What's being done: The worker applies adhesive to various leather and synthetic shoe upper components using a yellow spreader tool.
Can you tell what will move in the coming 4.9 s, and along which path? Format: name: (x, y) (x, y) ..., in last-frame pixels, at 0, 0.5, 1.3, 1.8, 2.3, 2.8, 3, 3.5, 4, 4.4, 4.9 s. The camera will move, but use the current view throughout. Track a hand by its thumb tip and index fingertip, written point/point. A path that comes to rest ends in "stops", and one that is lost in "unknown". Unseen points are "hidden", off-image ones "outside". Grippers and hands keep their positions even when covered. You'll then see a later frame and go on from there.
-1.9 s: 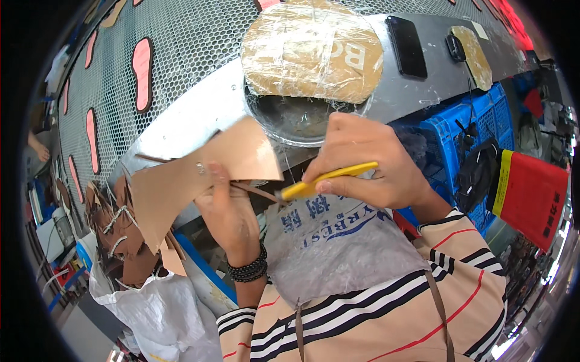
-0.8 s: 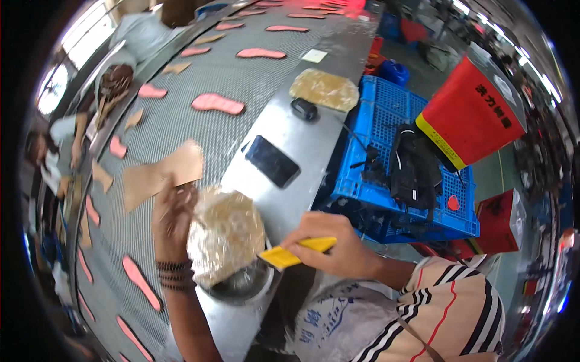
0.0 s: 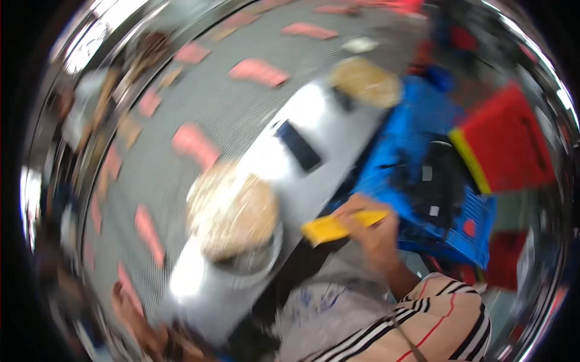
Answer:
yellow glue brush: (343, 225) (284, 265) (258, 255) (267, 247) (249, 267) (267, 277) (315, 190) (304, 193) (323, 202) (340, 212) (539, 149)
round taped cardboard lid: (232, 211) (232, 211) (232, 211) (232, 211) (232, 211) (232, 211) (232, 211) (226, 204) (240, 199) (259, 233) hidden
metal glue bowl: (241, 249) (241, 249) (241, 249) (241, 249) (241, 249) (241, 249) (241, 249) (241, 249) (241, 249) (237, 219) (235, 224)
tan leather shoe upper: hidden hidden (243, 335) (249, 320) (247, 324) (235, 324) (236, 330) (205, 311) (190, 306) (189, 312) (188, 320)
left hand: (125, 282)/(118, 273) (173, 322)/(166, 319) (258, 342)/(243, 321) (258, 315)/(261, 299) (255, 308)/(263, 302) (238, 309)/(245, 300) (230, 315)/(236, 308) (209, 274)/(217, 271) (186, 282)/(181, 277) (216, 212)/(215, 211) (200, 226)/(199, 232)
right hand: (344, 219)/(340, 218) (283, 257)/(278, 253) (260, 259)/(250, 254) (269, 252)/(263, 247) (251, 274)/(240, 268) (267, 281)/(262, 276) (290, 176)/(292, 175) (274, 177)/(282, 172) (303, 188)/(301, 170) (328, 208)/(332, 190) (552, 130)/(551, 120)

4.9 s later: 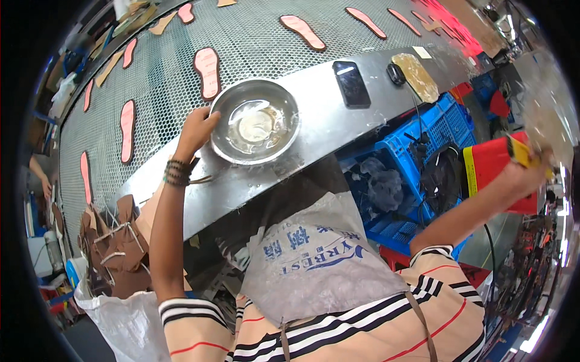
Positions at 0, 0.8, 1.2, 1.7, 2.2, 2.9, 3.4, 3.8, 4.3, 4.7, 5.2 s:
yellow glue brush: (526, 156) (415, 151) (368, 155) (320, 114) (512, 74) (311, 131) (269, 141) (239, 162) (239, 159) (234, 150) (221, 171)
round taped cardboard lid: (546, 113) (426, 93) (407, 118) stops
metal glue bowl: (255, 121) (255, 124) (252, 121) (262, 116) (480, 14) (249, 155) stops
tan leather shoe upper: (159, 201) (159, 201) (162, 195) (128, 192) (145, 243) (203, 257) (230, 233) (202, 249) (188, 240) (184, 248) (192, 256)
left hand: (216, 113)/(208, 122) (233, 162)/(240, 178) (164, 209)/(146, 193) (138, 190)/(131, 182) (136, 234)/(143, 217) (207, 245)/(212, 235) (232, 218)/(241, 213) (208, 235)/(217, 223) (194, 227)/(203, 220) (187, 235)/(187, 228) (192, 246)/(191, 234)
right hand: (538, 144)/(539, 141) (432, 132)/(423, 131) (389, 123)/(369, 134) (300, 101)/(302, 103) (503, 36)/(503, 39) (320, 90)/(300, 110) (257, 122)/(261, 131) (241, 165)/(235, 158) (240, 162)/(237, 155) (232, 146)/(232, 141) (220, 170)/(217, 165)

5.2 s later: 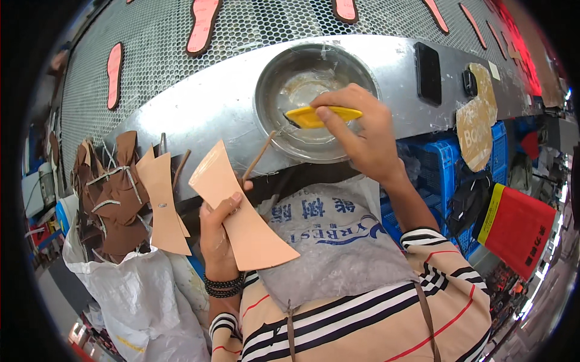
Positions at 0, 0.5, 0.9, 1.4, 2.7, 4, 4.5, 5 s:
yellow glue brush: (322, 116) (312, 122) (291, 125) (286, 185) (443, 156) (410, 151) (317, 127) (335, 118)
tan leather shoe upper: (236, 208) (188, 220) (197, 182) (204, 182) (414, 15) hidden hidden hidden
tan leather shoe upper: (163, 205) (163, 205) (163, 205) (163, 205) hidden (157, 161) (191, 234) (233, 209)
left hand: (237, 196)/(235, 178) (176, 215)/(178, 197) (190, 177)/(197, 157) (193, 180)/(202, 161) (403, 30)/(404, 17) (160, 151)/(137, 148) (191, 225)/(182, 198) (247, 197)/(246, 168)
right hand: (322, 114)/(319, 106) (311, 125)/(309, 116) (285, 135)/(284, 119) (285, 196)/(279, 181) (446, 156)/(446, 147) (426, 138)/(419, 132) (314, 130)/(310, 118) (329, 127)/(328, 116)

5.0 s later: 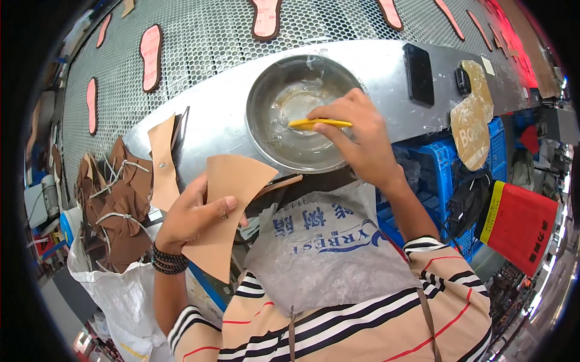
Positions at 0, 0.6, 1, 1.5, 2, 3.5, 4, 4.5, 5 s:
yellow glue brush: (319, 124) (292, 148) (327, 125) (304, 130) (301, 145) (269, 164) (394, 147) (455, 160) (445, 174)
tan leather shoe upper: (225, 213) (232, 212) (218, 204) (225, 212) (218, 257) (183, 163) (191, 46) (479, 2) hidden
left hand: (238, 201)/(239, 174) (253, 200)/(262, 178) (224, 180)/(221, 162) (225, 192)/(215, 176) (223, 258)/(211, 233) (177, 157)/(186, 140) (199, 47)/(229, 24) outside/(473, 4) outside
right hand: (314, 133)/(312, 122) (296, 164)/(284, 150) (320, 133)/(319, 121) (300, 129)/(296, 122) (301, 148)/(298, 136) (269, 161)/(266, 152) (399, 142)/(400, 133) (458, 161)/(459, 154) (456, 174)/(452, 169)

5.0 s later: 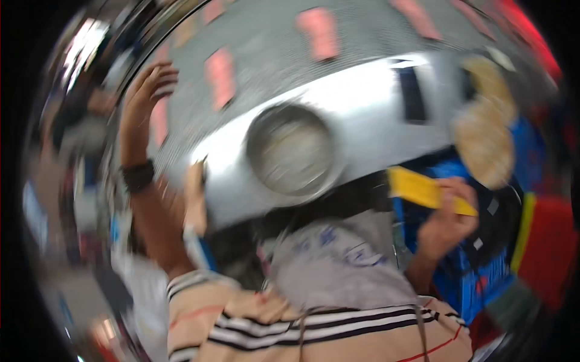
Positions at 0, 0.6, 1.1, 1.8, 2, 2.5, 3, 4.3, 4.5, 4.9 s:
yellow glue brush: (431, 192) (282, 187) (278, 187) (258, 198) (263, 204) (270, 181) (256, 186) (229, 242) (234, 216) (225, 215)
tan leather shoe upper: (195, 199) (197, 222) (183, 255) (220, 239) (220, 241) (212, 245) (211, 259) (171, 243) (165, 228) (171, 211)
left hand: (160, 73)/(172, 67) (210, 222)/(203, 208) (210, 248)/(214, 229) (253, 223)/(267, 231) (253, 223)/(267, 229) (216, 218)/(233, 217) (221, 243)/(235, 234) (195, 234)/(191, 222) (177, 218)/(174, 205) (181, 200)/(177, 189)
right hand: (445, 190)/(440, 185) (282, 188)/(276, 176) (280, 190)/(277, 180) (265, 209)/(253, 198) (269, 216)/(256, 206) (268, 184)/(265, 176) (253, 187)/(254, 180) (229, 248)/(227, 241) (232, 219)/(230, 210) (227, 208)/(224, 201)

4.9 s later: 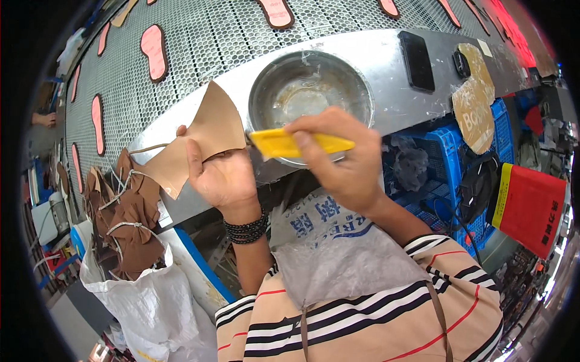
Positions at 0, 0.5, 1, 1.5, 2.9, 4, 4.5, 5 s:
yellow glue brush: (300, 143) (395, 119) (458, 130) (452, 149) (192, 223) (305, 126) (281, 151) (252, 177)
tan leather shoe upper: (192, 147) (140, 92) outside hidden hidden hidden hidden hidden
tan leather shoe upper: hidden hidden hidden hidden (151, 212) (159, 245) (200, 236) (224, 243)
left hand: (188, 143)/(179, 129) (160, 85)/(170, 59) outside outside (132, 202)/(132, 188) (165, 249)/(160, 216) (208, 227)/(218, 215) (233, 226)/(247, 206)
right hand: (306, 134)/(301, 123) (396, 113)/(400, 107) (458, 131)/(459, 126) (461, 145)/(458, 140) (160, 220)/(172, 223) (298, 134)/(295, 124) (280, 156)/(272, 143) (259, 187)/(239, 176)

